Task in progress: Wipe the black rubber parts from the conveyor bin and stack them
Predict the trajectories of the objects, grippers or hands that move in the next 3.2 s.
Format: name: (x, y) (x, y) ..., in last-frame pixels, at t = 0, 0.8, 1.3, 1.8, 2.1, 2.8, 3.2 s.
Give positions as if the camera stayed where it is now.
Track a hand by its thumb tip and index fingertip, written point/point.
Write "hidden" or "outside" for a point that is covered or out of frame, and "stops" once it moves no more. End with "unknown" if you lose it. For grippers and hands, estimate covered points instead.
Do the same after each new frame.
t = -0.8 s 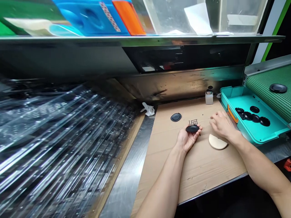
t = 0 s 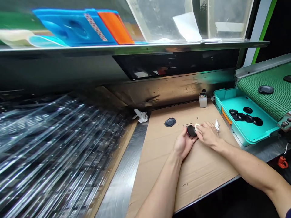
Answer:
black rubber disc: (191, 131) (188, 126) (191, 128) (192, 128) (192, 129) (171, 122) (170, 122)
left hand: (187, 126)/(193, 125) (189, 128)/(183, 125) (191, 128)/(185, 126) (192, 128)/(187, 127) (191, 129)/(187, 127) (174, 124)/(172, 123) (176, 124)/(168, 117)

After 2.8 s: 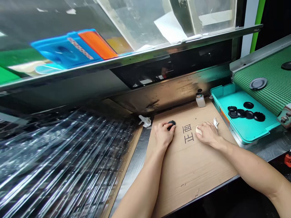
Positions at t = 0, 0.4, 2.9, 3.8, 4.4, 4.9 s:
black rubber disc: (258, 84) (258, 84) (226, 108) (183, 128) (181, 128) (176, 131)
cream half-round sponge: (199, 130) (198, 131) hidden (197, 134) (202, 139) (202, 139)
small white wiping cloth: (216, 123) (216, 123) (216, 123) (216, 123) (211, 127) (188, 127)
left hand: (174, 126)/(172, 125) (176, 126)/(168, 120) (217, 110)/(215, 107) (189, 133)/(185, 127) (183, 125)/(186, 133) (185, 129)/(186, 125)

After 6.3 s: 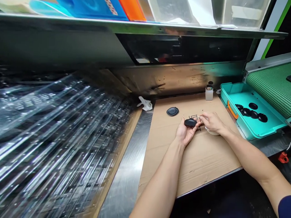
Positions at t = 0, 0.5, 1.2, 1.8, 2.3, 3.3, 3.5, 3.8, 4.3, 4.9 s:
black rubber disc: (190, 123) (197, 126) (199, 128) (198, 129) (199, 130) (189, 122) (191, 122) (195, 121) (192, 122) (193, 123)
small white wiping cloth: (199, 119) hidden hidden hidden hidden (205, 112) (206, 117) (201, 120) hidden hidden
left hand: (183, 117)/(195, 116) (192, 115)/(202, 124) (197, 117)/(203, 130) (197, 117)/(204, 129) (198, 117)/(204, 130) (185, 118)/(196, 116) (185, 117)/(196, 117) (189, 116)/(197, 115) stops
right hand: (200, 117)/(199, 120) (199, 119)/(199, 122) (200, 121)/(201, 124) (201, 121)/(201, 124) (202, 121)/(201, 124) (205, 113)/(203, 112) (205, 113)/(204, 113) (197, 119)/(196, 119) (192, 124)/(191, 124) (196, 122)/(194, 123)

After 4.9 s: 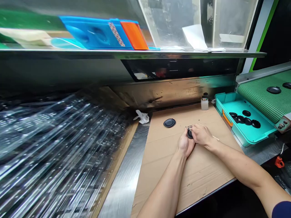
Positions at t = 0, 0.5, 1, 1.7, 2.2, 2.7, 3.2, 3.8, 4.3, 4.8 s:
black rubber disc: (191, 133) (187, 132) (184, 132) (195, 136) (190, 133) (189, 131) (187, 132) (188, 136) (190, 132) (179, 132)
cream half-round sponge: (216, 139) (216, 139) (216, 139) (216, 139) (216, 139) (195, 124) (192, 126) (191, 134) (196, 127) (202, 136)
small white wiping cloth: hidden (201, 120) (205, 123) (196, 131) (206, 126) (221, 125) stops
left hand: (186, 128)/(193, 125) (182, 127)/(191, 126) (175, 129)/(188, 126) (189, 126)/(200, 133) (183, 124)/(195, 126) (184, 128)/(188, 124) (183, 128)/(190, 125) (186, 127)/(192, 124) (186, 127)/(193, 124) (174, 128)/(182, 123)
right hand: (193, 132)/(192, 133) (203, 122)/(201, 122) (208, 121)/(207, 123) (197, 131)/(196, 132) (207, 126)/(206, 127) (194, 131)/(194, 128) (191, 133)/(190, 131) (190, 133)/(190, 127) (194, 128)/(195, 124) (202, 123)/(202, 122)

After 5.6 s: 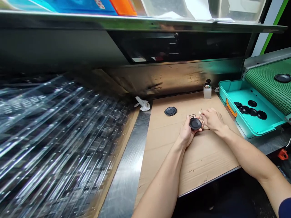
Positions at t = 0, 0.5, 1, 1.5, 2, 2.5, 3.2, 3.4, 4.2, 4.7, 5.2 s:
black rubber disc: (196, 124) (195, 120) (188, 118) (194, 122) (194, 121) (186, 120) (191, 121) (192, 115) (178, 114) (171, 114) (172, 110)
cream half-round sponge: (206, 127) (206, 127) (206, 127) (204, 126) (203, 124) (202, 123) (202, 113) (202, 115) (203, 116) (204, 116) (207, 116)
small white wiping cloth: (201, 113) (197, 116) (197, 116) (200, 121) (212, 119) (221, 117) stops
left hand: (189, 114)/(199, 116) (201, 122)/(198, 115) (183, 111)/(190, 113) (188, 114)/(195, 111) (189, 116)/(195, 114) (180, 116)/(187, 113) (186, 115)/(191, 114) (193, 116)/(186, 109) (190, 119)/(189, 119) (179, 117)/(171, 108) (207, 92)/(200, 83)
right hand: (202, 114)/(202, 116) (198, 117)/(196, 118) (199, 116)/(197, 118) (195, 119)/(193, 120) (197, 117)/(197, 117) (201, 124)/(200, 120) (201, 116)/(201, 116) (201, 119)/(202, 117) (200, 119)/(201, 116) (200, 120)/(201, 117) (196, 122)/(198, 119)

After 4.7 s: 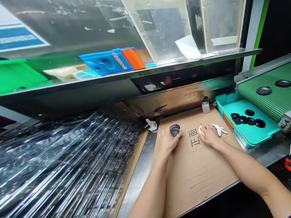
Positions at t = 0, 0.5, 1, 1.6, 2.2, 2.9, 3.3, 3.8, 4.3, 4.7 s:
black rubber disc: (264, 91) (264, 91) (258, 93) (195, 136) (199, 135) (194, 131) (195, 131) (198, 134) stops
cream half-round sponge: (201, 131) (203, 130) (206, 131) (209, 132) stops
small white wiping cloth: (219, 129) (219, 129) (219, 129) (214, 126) (204, 100) (201, 112) (198, 129) (199, 128) hidden hidden
left hand: (182, 133)/(174, 125) (204, 108)/(197, 101) (257, 91)/(249, 92) (190, 130)/(197, 130) (197, 125)/(205, 129) (192, 127)/(197, 125) (193, 127)/(197, 125) (195, 127)/(200, 127) (197, 127)/(203, 131) (195, 127)/(203, 131)
right hand: (200, 134)/(201, 131) (197, 136)/(199, 133) (197, 136)/(198, 133) (216, 127)/(214, 127) (209, 101)/(207, 100) (204, 113)/(202, 112) (197, 129)/(197, 128) (201, 129)/(201, 128) stops

